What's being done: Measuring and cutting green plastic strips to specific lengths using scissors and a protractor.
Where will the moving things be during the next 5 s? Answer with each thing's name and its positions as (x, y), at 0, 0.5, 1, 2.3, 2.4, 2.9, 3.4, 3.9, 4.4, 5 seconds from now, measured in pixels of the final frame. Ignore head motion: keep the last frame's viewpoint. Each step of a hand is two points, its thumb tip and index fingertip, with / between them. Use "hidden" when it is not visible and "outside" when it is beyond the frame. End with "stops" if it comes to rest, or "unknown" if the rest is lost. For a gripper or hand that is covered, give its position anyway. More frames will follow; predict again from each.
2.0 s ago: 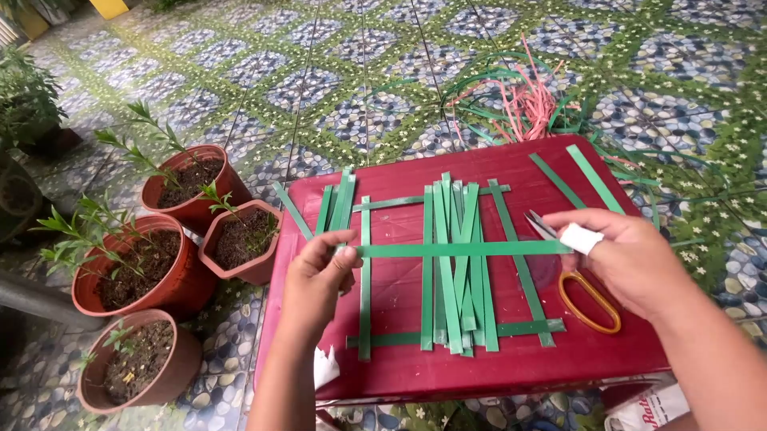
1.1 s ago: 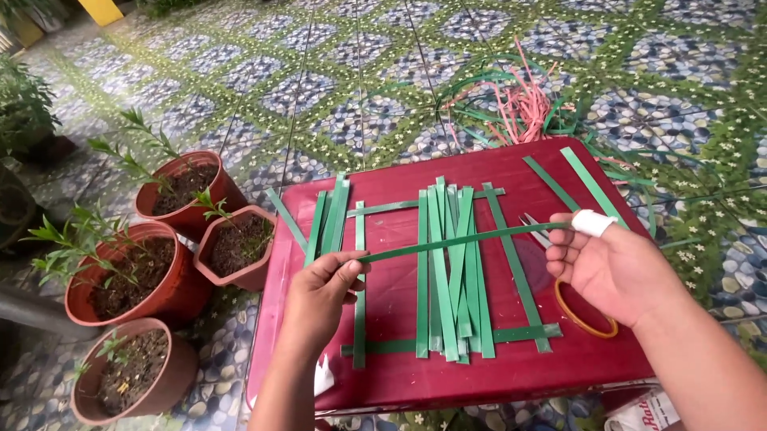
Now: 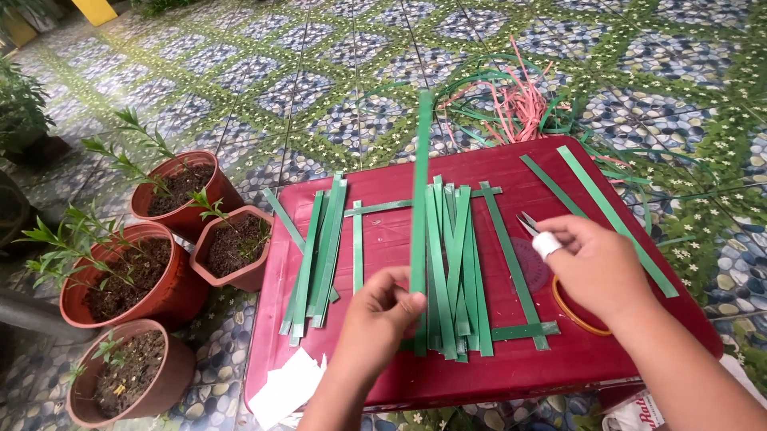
green plastic strip: (421, 198) (415, 194) (410, 192) (523, 233) (521, 223) (536, 243) (547, 240) (517, 256) (499, 266) (493, 260)
left hand: (422, 296)/(423, 283) (421, 291)/(420, 291) (422, 292)/(422, 293) (456, 320)/(453, 334) (455, 314)/(452, 331) (454, 324)/(448, 339) (448, 321)/(445, 338) (417, 319)/(415, 330) (401, 321)/(405, 338) (391, 318)/(395, 333)
right hand: (540, 242)/(534, 230) (526, 279)/(506, 264) (550, 267)/(545, 255) (462, 314)/(450, 311) (484, 279)/(473, 272) (502, 283)/(485, 272) (463, 309)/(450, 303) (525, 266)/(518, 245) (515, 262)/(499, 251) (576, 219)/(569, 211)

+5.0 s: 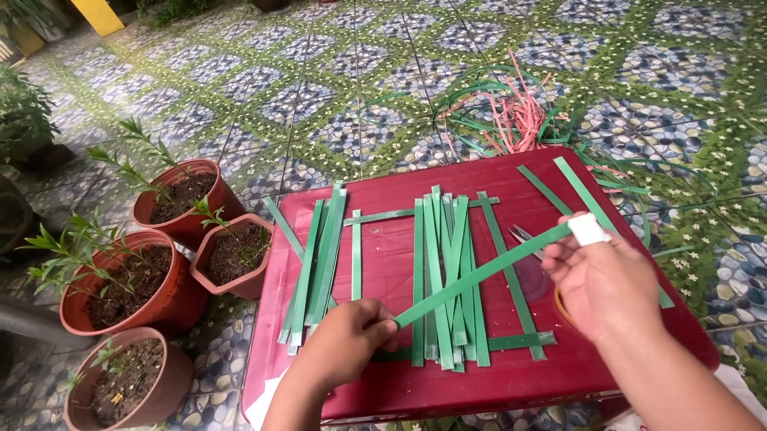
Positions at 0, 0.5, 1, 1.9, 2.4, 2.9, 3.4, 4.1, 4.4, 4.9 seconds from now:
green plastic strip: (491, 268) (548, 245) (496, 239) (504, 264) (483, 285) (475, 294) (453, 333) (438, 360) (441, 357) (409, 300)
left hand: (390, 325)/(394, 341) (442, 325)/(440, 335) (442, 325)/(441, 328) (429, 351)/(420, 352) (398, 362)/(389, 365) (385, 372)/(384, 370) (439, 318)/(445, 316) (432, 296)/(427, 267) (433, 296)/(434, 316) (412, 296)/(425, 299)
right hand: (573, 227)/(566, 220) (445, 325)/(437, 318) (446, 331)/(442, 328) (505, 282)/(496, 269) (545, 240)/(535, 237) (545, 244)/(540, 233) (462, 355)/(456, 361) (447, 390)/(458, 398) (437, 379)/(470, 382) (587, 305)/(610, 307)

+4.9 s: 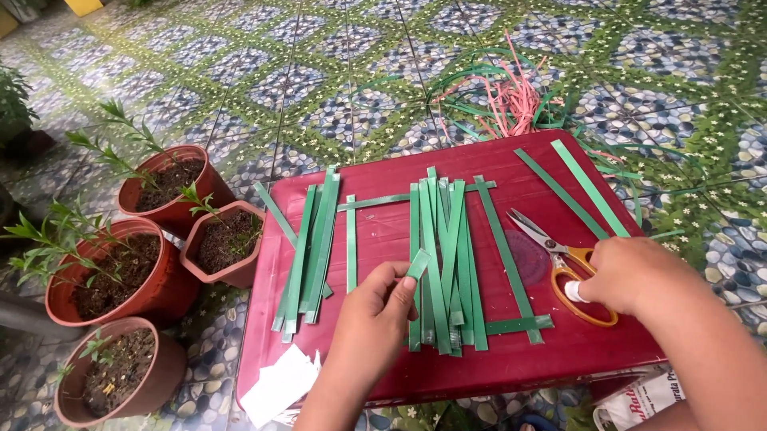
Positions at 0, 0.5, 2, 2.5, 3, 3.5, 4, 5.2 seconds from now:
green plastic strip: (405, 285) (385, 288) (316, 326) (319, 324) (320, 326) (324, 325) stops
yellow-handled scissors: (563, 255) (564, 234) (455, 314) (455, 314) (456, 314) (456, 317) (456, 316) (465, 321)
left hand: (408, 280)/(421, 283) (381, 289)/(392, 304) (400, 275)/(392, 251) stops
right hand: (583, 288)/(605, 289) (587, 262)/(574, 247) (441, 343)/(457, 328) (443, 347)/(461, 331) (448, 351)/(461, 331) (456, 352)/(459, 332) (463, 358)/(463, 331) (468, 359)/(474, 338)

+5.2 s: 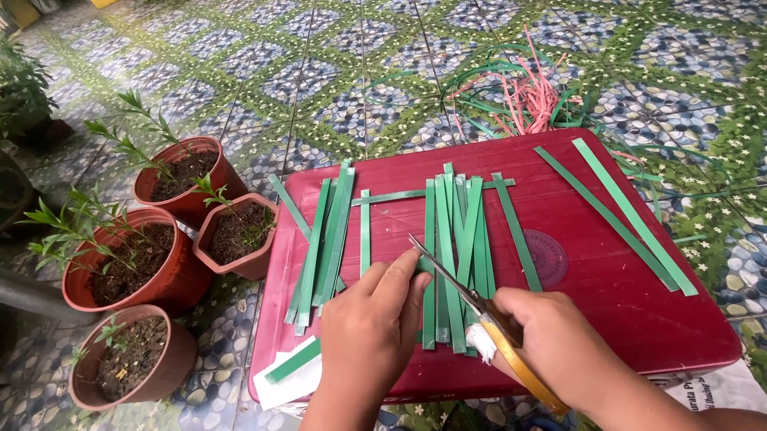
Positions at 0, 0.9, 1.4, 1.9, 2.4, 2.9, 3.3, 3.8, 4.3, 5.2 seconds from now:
green plastic strip: (345, 326) (350, 325) (361, 326) (348, 323) (350, 322) (359, 319) (363, 257) (387, 313) (529, 178) (513, 171)
yellow-handled scissors: (487, 322) (487, 322) (490, 314) (486, 319) (483, 319) (485, 315) (514, 287) (487, 299) (636, 198) (608, 191)
left hand: (422, 278)/(414, 254) (427, 282)/(420, 262) (444, 291)/(438, 262) (430, 283)/(423, 258) (432, 285)/(422, 267) (439, 289)/(434, 265) (368, 269)/(388, 227) (281, 252)/(290, 221) outside unknown
right hand: (486, 361)/(493, 340) (481, 354)/(512, 342) (492, 339)/(498, 349) (489, 357)/(489, 337) (480, 349)/(497, 333) (483, 329)/(514, 339) (488, 322)/(491, 311) (473, 360)/(474, 343) (589, 267)/(592, 247) (563, 246)/(575, 229)

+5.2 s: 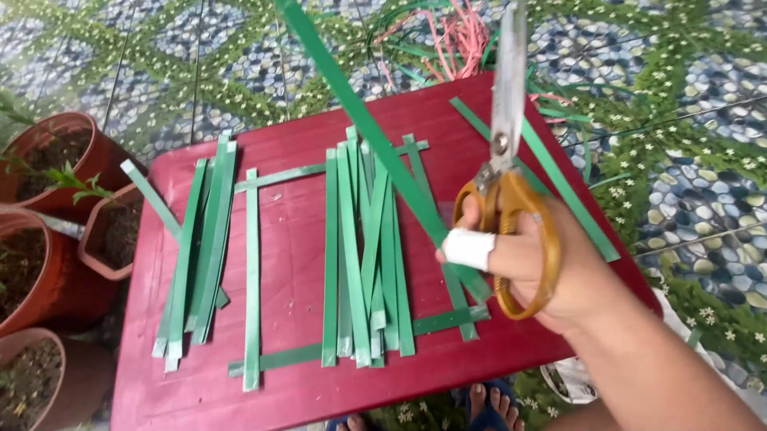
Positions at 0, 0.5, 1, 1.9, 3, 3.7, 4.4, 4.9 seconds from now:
green plastic strip: (383, 148) (390, 145) (393, 149) (234, 277) (61, 414) (64, 428) outside (75, 412)
yellow-handled scissors: (502, 168) (501, 165) (500, 176) (397, 261) (360, 341) (354, 346) (356, 343) (381, 313)
white paper piece: hidden hidden (156, 396) outside stops
right hand: (452, 244)/(467, 221) (453, 238)/(471, 216) (448, 238)/(469, 222) (378, 327)/(382, 309) (343, 390)/(343, 380) (347, 413)/(350, 379) (356, 393)/(356, 380) (386, 372)/(366, 328)

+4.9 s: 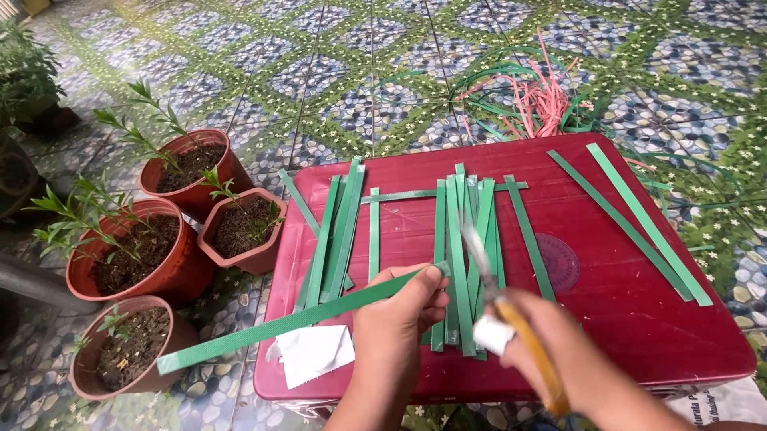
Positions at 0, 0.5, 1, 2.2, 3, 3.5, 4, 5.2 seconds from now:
green plastic strip: (306, 317) (315, 314) (318, 319) (320, 322) (321, 321) (318, 284) (447, 251) (425, 222)
yellow-handled scissors: (500, 304) (499, 314) (482, 326) (484, 326) (493, 311) (606, 268) (599, 265) (593, 260)
left hand: (434, 271)/(432, 273) (440, 271)/(436, 271) (439, 273)/(438, 273) (441, 274)/(438, 272) (445, 276)/(442, 275) (457, 303)/(458, 305) (479, 327)/(457, 335) (462, 298)/(434, 319)
right hand: (504, 350)/(483, 316) (502, 360)/(483, 328) (458, 357)/(471, 359) (464, 353)/(469, 355) (494, 353)/(482, 314) (602, 280)/(642, 307) (553, 266)/(565, 248) (552, 262)/(565, 238)

